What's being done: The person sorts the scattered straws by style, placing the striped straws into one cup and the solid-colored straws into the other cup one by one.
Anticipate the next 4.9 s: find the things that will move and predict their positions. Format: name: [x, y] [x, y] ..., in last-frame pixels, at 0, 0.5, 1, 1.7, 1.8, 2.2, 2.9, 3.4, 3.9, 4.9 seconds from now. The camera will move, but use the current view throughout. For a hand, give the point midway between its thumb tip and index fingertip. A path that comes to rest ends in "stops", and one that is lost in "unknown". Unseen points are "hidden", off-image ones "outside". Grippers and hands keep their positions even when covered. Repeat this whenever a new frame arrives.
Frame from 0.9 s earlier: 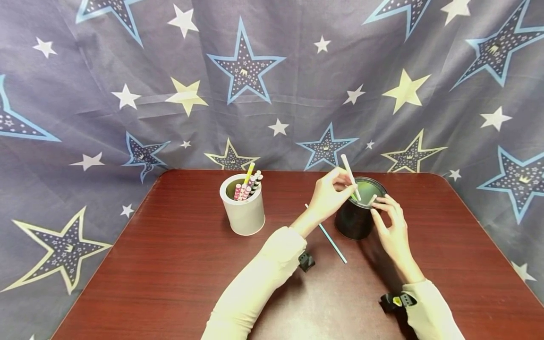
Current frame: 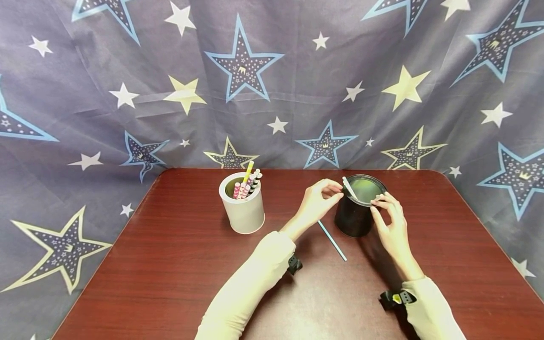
blue straw: [326, 231] [326, 231] [326, 231] [326, 231] [326, 231] [326, 231] [324, 232] [322, 233] [321, 232] [323, 213]
left hand: [336, 191] [326, 204] [323, 213] [320, 223] [320, 224] [321, 228] [318, 232] [315, 234] [315, 234] [317, 214]

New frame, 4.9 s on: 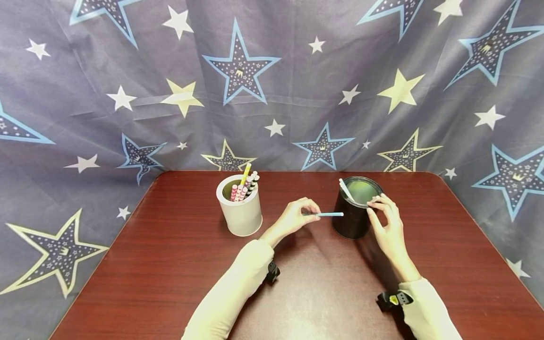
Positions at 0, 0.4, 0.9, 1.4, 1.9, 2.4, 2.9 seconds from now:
blue straw: [320, 214] [323, 209] [323, 200] [328, 192] [334, 180] [344, 178] [349, 185]
left hand: [314, 215] [317, 210] [318, 201] [323, 193] [330, 183] [340, 180] [343, 185]

